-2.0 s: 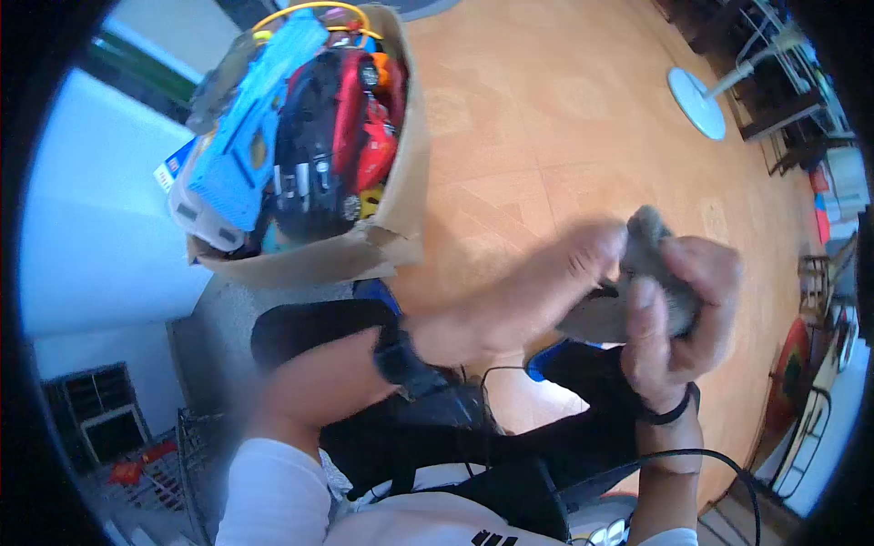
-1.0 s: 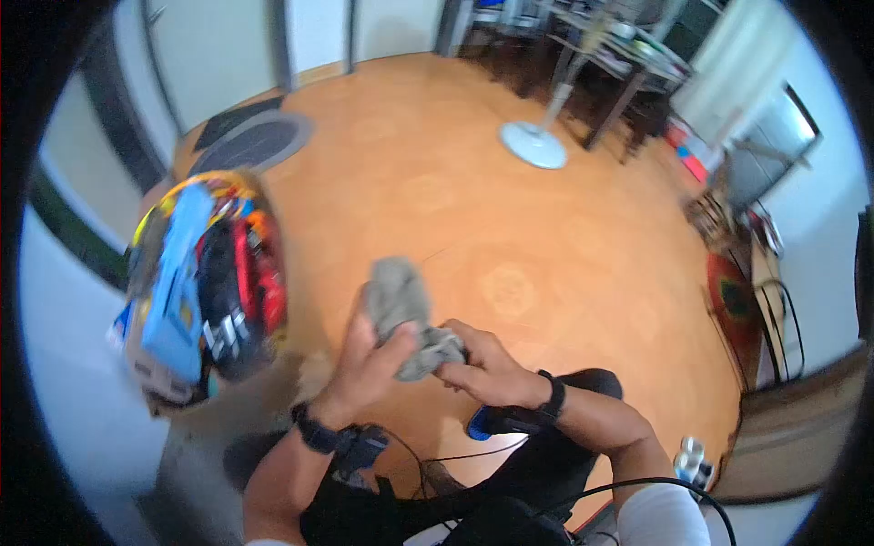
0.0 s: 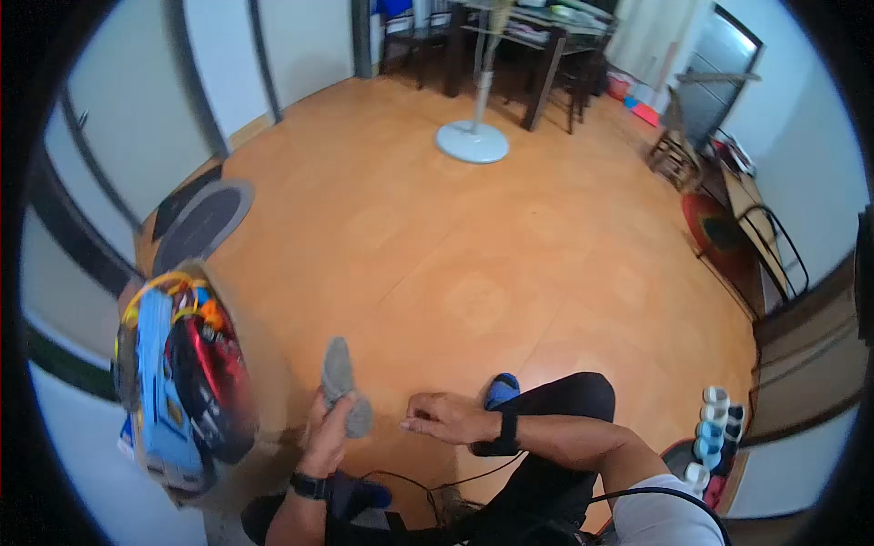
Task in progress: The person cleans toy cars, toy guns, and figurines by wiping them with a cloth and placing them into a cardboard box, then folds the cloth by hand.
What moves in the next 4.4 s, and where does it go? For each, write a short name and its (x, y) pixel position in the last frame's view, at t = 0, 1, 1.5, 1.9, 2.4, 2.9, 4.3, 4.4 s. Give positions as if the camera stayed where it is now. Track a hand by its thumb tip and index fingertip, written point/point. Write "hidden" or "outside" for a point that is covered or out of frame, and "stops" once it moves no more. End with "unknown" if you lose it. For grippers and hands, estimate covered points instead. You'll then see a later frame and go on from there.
grey cloth: (343, 386) (393, 428) (399, 430) (400, 431) (398, 431) (399, 432) (404, 442) (403, 442)
left hand: (352, 395)/(351, 383) (408, 446)/(392, 433) (415, 451)/(402, 439) (416, 452)/(401, 437) (417, 454)/(403, 438) (417, 455)/(404, 440) (406, 459)/(406, 433) (404, 459)/(405, 433)
right hand: (406, 421)/(416, 419) (406, 433)/(410, 429) (407, 439)/(413, 432) (408, 441)/(413, 435) (408, 442)/(406, 436) (410, 443)/(408, 436) (422, 442)/(416, 420) (423, 444)/(416, 420)

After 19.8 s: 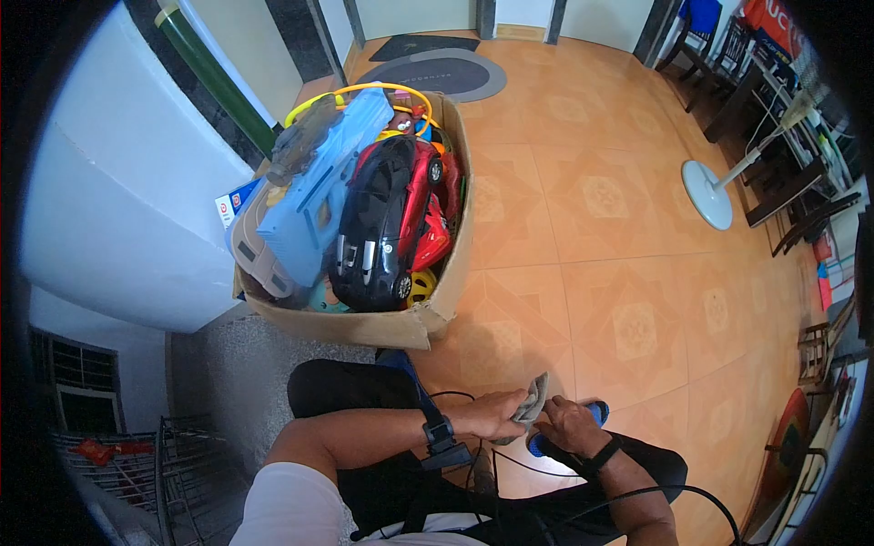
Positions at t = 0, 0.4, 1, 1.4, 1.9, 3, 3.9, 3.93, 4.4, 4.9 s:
grey cloth: (531, 403) (532, 403) (535, 384) (568, 368) (547, 382) (538, 392) stops
left hand: (523, 430)/(521, 406) (522, 430)/(520, 406) (533, 407)/(531, 374) (560, 387)/(575, 347) (707, 511)/(673, 508) outside/(562, 536) (598, 516)/(589, 499) (598, 515)/(589, 498) (574, 511)/(570, 492) (564, 506)/(571, 482)
right hand: (539, 427)/(548, 411) (538, 426)/(548, 411) (533, 417)/(536, 384) (562, 365)/(559, 350) (549, 380)/(553, 371) (536, 392)/(545, 385) (529, 395)/(531, 384) (530, 396)/(531, 386) (531, 400)/(538, 393) (535, 401)/(544, 390)

